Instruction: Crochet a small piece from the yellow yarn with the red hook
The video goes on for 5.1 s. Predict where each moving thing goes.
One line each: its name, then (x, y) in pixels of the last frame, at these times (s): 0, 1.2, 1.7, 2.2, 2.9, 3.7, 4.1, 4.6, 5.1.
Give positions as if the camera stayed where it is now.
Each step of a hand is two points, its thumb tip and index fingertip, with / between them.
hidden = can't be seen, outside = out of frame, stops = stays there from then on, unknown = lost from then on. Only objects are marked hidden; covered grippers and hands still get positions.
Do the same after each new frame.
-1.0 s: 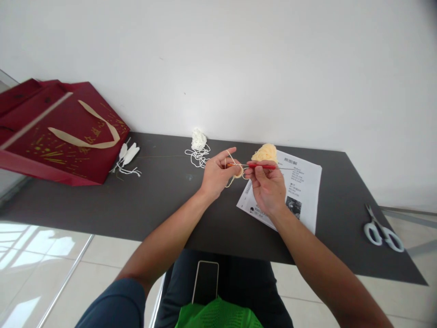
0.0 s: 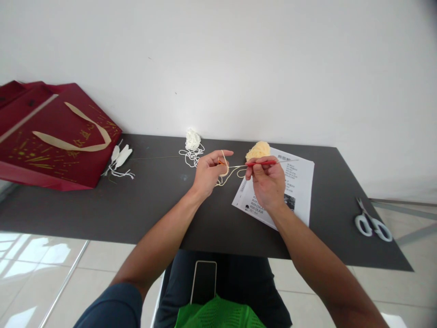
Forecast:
red crochet hook: (261, 163) (251, 164) (253, 163) (258, 164) (262, 166) (259, 165) (258, 167) (253, 180) (251, 178)
small yellow crochet piece: (225, 170) (234, 169) (233, 170) (232, 170) (231, 169) (230, 168) (229, 168) (229, 165) (232, 164)
left hand: (228, 169)/(232, 154) (235, 167)/(232, 149) (234, 168)/(232, 150) (233, 167)/(230, 150) (231, 166)/(228, 151) (230, 164)/(225, 154) (229, 165)/(225, 155) (228, 161)/(221, 152) (233, 162)/(226, 148)
right hand: (254, 163)/(260, 163) (249, 162)/(248, 163) (250, 162)/(249, 164) (253, 163)/(255, 163) (253, 166)/(258, 165) (254, 165)/(256, 165) (252, 167)/(255, 165) (244, 177)/(244, 174) (241, 176)/(242, 171)

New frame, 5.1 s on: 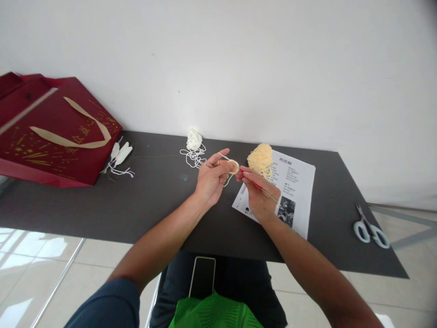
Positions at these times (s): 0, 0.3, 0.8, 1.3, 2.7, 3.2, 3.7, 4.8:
red crochet hook: (253, 182) (260, 170) (264, 177) (269, 167) (250, 185) (259, 167) (268, 168) (267, 168)
small yellow crochet piece: (234, 167) (236, 171) (231, 173) (233, 174) (233, 170) (234, 172) (233, 172) (228, 175)
left hand: (235, 165)/(229, 151) (238, 168)/(229, 149) (231, 170)/(227, 150) (235, 171)/(232, 152) (235, 163)/(228, 148) (237, 167)/(231, 151) (236, 169)/(232, 152) (232, 176)/(238, 164)
right hand: (243, 180)/(244, 175) (252, 169)/(255, 168) (254, 175)/(257, 174) (260, 168)/(266, 168) (239, 183)/(241, 177) (254, 167)/(254, 165) (261, 167)/(264, 167) (262, 168)/(264, 168)

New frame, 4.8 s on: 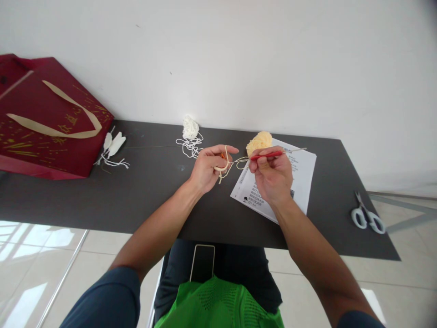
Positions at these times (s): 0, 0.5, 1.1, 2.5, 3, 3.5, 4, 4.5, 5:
red crochet hook: (267, 155) (254, 154) (260, 157) (247, 171) (260, 168) (267, 158) (259, 154) (257, 156) (250, 170)
small yellow crochet piece: (226, 164) (233, 161) (230, 161) (229, 155) (230, 160) (229, 162) (233, 161) stops
left hand: (230, 164)/(236, 151) (237, 159)/(236, 143) (232, 159)/(231, 139) (231, 152)/(226, 137) (233, 157)/(228, 139) (230, 160)/(233, 142) (236, 159)/(236, 149) (235, 155)/(232, 140) (235, 152)/(228, 137)
right hand: (261, 155)/(264, 155) (250, 153)/(250, 153) (254, 155)/(256, 155) (237, 171)/(238, 164) (249, 166)/(251, 164) (258, 157)/(262, 157) (255, 152)/(256, 153) (252, 155)/(253, 151) (240, 169)/(240, 162)

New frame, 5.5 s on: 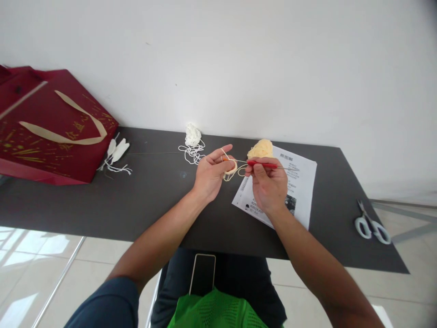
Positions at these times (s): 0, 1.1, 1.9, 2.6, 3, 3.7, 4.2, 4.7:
small yellow crochet piece: (233, 167) (228, 170) (234, 168) (238, 170) stops
orange stitch marker: (225, 159) (225, 161) (228, 161) (230, 166) (233, 170) (234, 168) (236, 167) hidden
left hand: (237, 163)/(232, 146) (232, 169)/(238, 153) (239, 167)/(240, 159) (238, 167)/(237, 149) (242, 169)/(239, 152) stops
right hand: (255, 163)/(259, 161) (261, 166)/(265, 165) (258, 160)/(257, 162) (248, 165)/(251, 163) (243, 167)/(250, 166) stops

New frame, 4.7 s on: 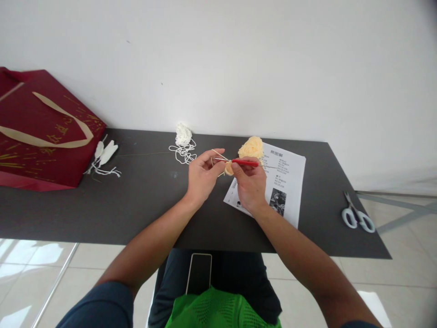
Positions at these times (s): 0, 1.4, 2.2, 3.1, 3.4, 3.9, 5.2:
red crochet hook: (245, 162) (245, 168) (241, 172) (241, 174) (243, 174) (246, 171) (240, 174)
left hand: (227, 163)/(224, 151) (231, 165)/(225, 150) (228, 167)/(227, 153) (227, 168)/(228, 158) (229, 167)/(229, 159) (230, 168)/(227, 160) (223, 166)/(223, 157)
right hand: (231, 164)/(240, 161) (232, 165)/(233, 163) (226, 170)/(228, 166) (226, 169)/(227, 167) (226, 169)/(228, 168) (228, 168)/(228, 168) (225, 170)/(230, 164)

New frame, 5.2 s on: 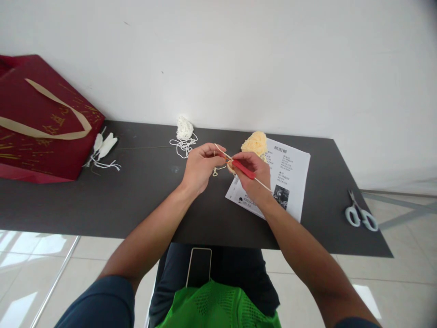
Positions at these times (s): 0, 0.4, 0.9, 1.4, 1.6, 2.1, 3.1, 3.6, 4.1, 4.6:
left hand: (226, 161)/(226, 152) (227, 161)/(227, 153) (230, 164)/(226, 153) (231, 166)/(225, 156) (230, 166)/(223, 158) (230, 168)/(220, 160) (231, 164)/(227, 159) (231, 166)/(224, 160) (223, 166)/(235, 165) (244, 171)/(238, 152)

